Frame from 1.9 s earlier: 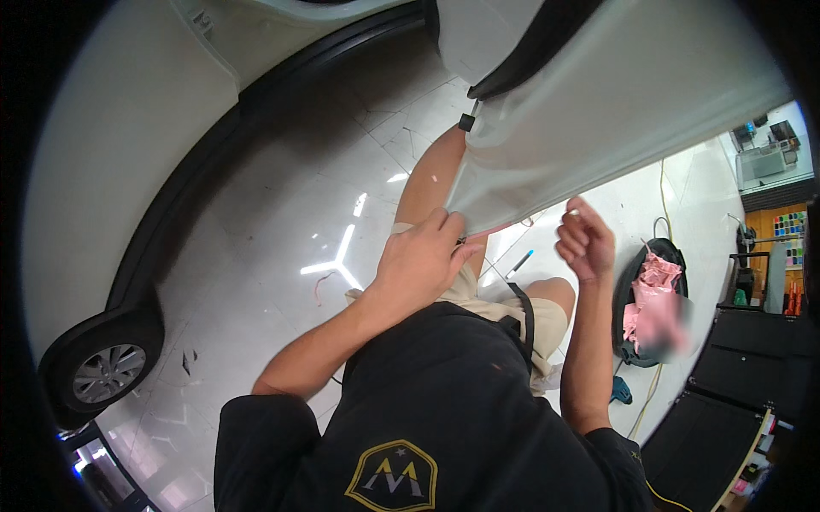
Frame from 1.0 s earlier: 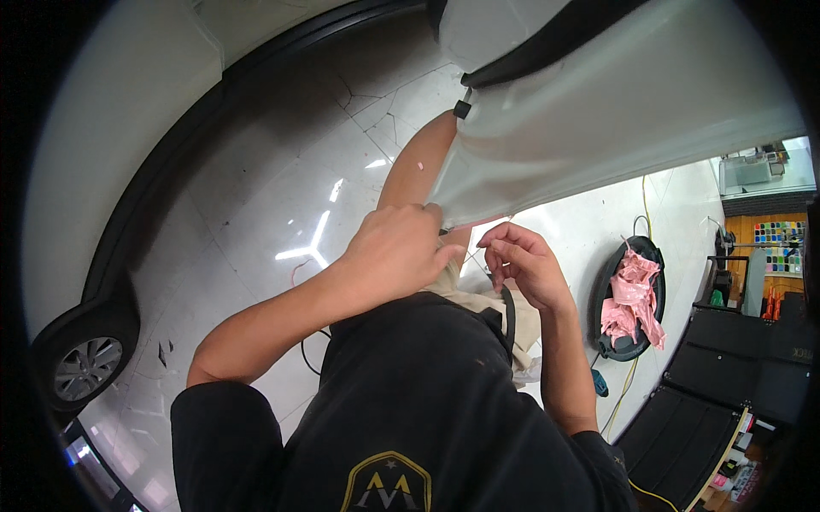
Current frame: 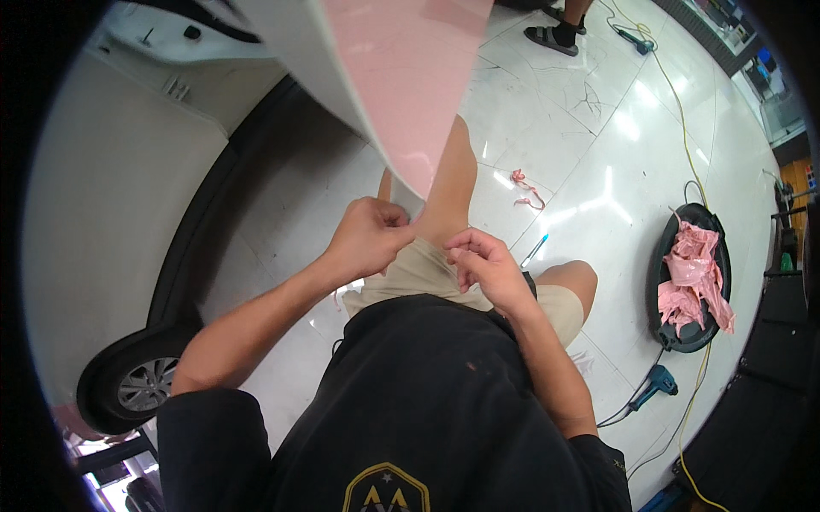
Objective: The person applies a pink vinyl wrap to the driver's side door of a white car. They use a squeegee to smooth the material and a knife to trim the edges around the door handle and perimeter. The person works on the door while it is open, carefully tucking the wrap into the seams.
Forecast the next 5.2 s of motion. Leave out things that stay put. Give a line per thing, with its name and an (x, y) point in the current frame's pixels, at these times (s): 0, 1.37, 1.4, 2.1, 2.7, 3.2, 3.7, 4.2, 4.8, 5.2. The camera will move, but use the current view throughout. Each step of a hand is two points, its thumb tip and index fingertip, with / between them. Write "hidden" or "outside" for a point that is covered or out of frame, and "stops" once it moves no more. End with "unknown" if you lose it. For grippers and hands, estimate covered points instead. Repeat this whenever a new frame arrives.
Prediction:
pink-wrapped car door: (391, 45) (344, 70) (344, 71) (319, 58) (337, 47) (346, 48) (357, 61) (363, 59) (321, 51) (335, 34)
left hand: (407, 235)/(398, 248) (408, 244)/(398, 229) (408, 241)/(397, 229) (403, 256)/(400, 244) (411, 229)/(388, 233) (407, 236)/(387, 239) (424, 235)/(395, 227) (409, 227)/(392, 228) (416, 234)/(390, 230) (415, 220)/(390, 231)
right hand: (454, 252)/(447, 249) (405, 261)/(397, 259) (405, 262)/(398, 259) (412, 258)/(407, 256) stops

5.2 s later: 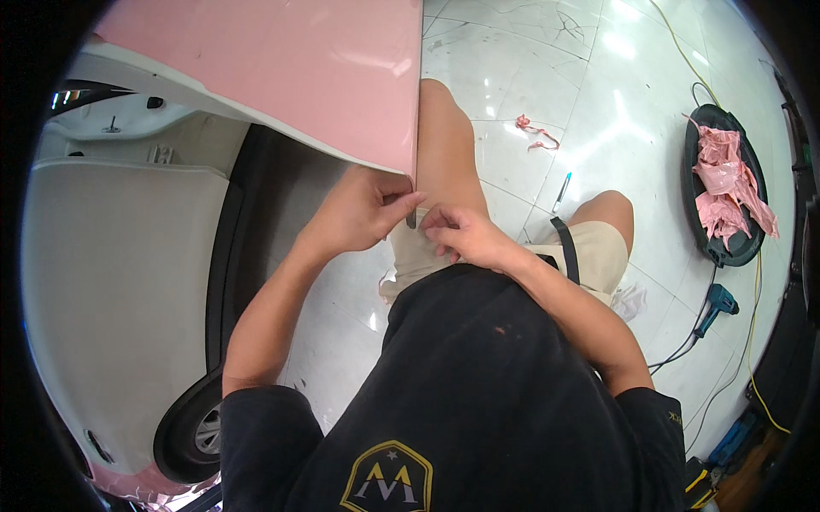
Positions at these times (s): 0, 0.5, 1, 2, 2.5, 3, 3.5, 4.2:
pink-wrapped car door: (275, 51) (274, 50) (266, 73) (261, 68) (278, 49) (265, 53) (262, 54) (253, 60)
left hand: (419, 195)/(399, 213) (420, 204)/(403, 211) (431, 200)/(405, 206) (428, 223)/(403, 218) (421, 188)/(412, 207) (428, 197)/(410, 220) (428, 186)/(414, 200) (428, 220)/(410, 237)
right hand: (429, 233)/(424, 231) (428, 229)/(423, 226) (435, 223)/(428, 221) (443, 223)/(433, 220) stops

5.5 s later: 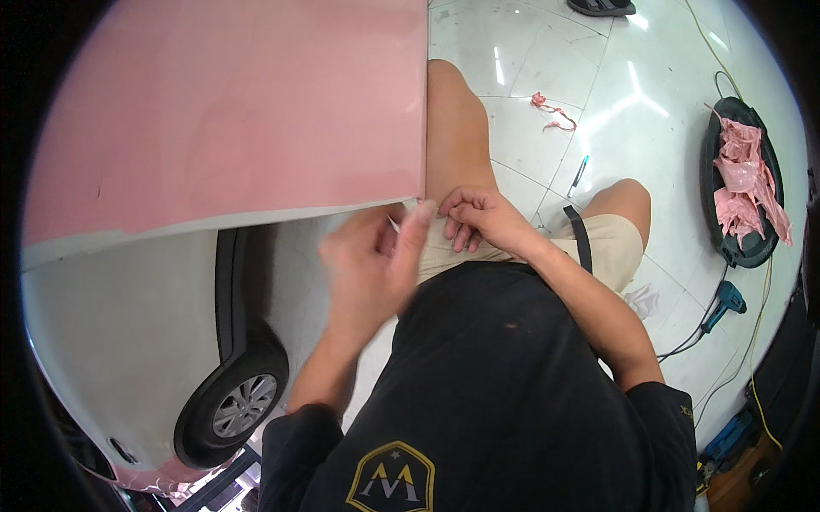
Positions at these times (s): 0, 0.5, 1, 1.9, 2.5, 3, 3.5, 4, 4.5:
pink-wrapped car door: (237, 90) (182, 74) (168, 77) outside (177, 6) hidden hidden hidden outside
slim knife with blue end: (578, 175) (574, 174) (567, 179) (600, 311) hidden hidden hidden hidden hidden
left hand: (424, 211)/(406, 230) (419, 201)/(422, 216) (434, 206)/(431, 234) (366, 141)/(357, 175) (341, 208)/(337, 204) unknown
right hand: (456, 210)/(446, 216) (575, 164)/(590, 170) (573, 159)/(577, 163) (579, 330)/(588, 317) (578, 323)/(588, 301) (629, 229)/(606, 192) (753, 225)/(720, 185) unknown

